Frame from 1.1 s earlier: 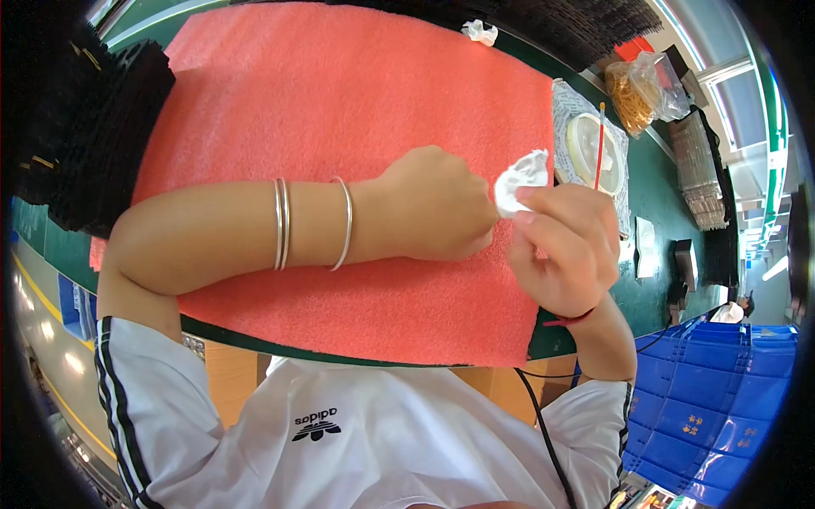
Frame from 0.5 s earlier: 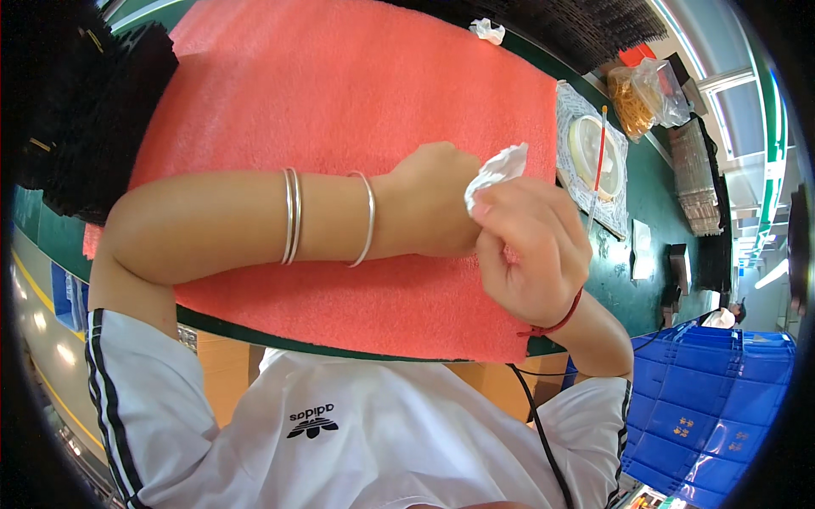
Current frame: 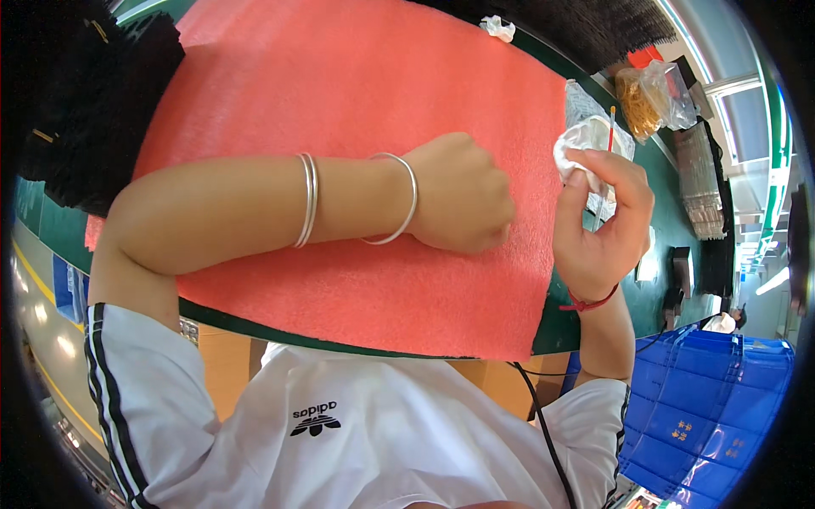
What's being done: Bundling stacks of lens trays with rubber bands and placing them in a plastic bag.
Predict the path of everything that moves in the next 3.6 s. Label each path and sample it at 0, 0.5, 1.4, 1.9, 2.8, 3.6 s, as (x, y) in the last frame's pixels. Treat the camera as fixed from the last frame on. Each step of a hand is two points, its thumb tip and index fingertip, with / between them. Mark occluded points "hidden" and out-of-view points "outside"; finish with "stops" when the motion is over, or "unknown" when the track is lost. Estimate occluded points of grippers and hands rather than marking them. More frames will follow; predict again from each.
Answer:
crumpled white tissue: (582, 145) (550, 156) (485, 191) (543, 140) (522, 110) (477, 18)
left hand: (490, 225)/(465, 215) (485, 233)/(466, 218) (469, 226)/(469, 213) (473, 217)/(451, 209) (483, 118)/(495, 103) (458, 11)/(451, 9)
right hand: (576, 172)/(584, 153) (549, 199)/(548, 185) (478, 247)/(466, 228) (542, 174)/(531, 145) (540, 183)/(544, 152) (501, 215)/(501, 193)

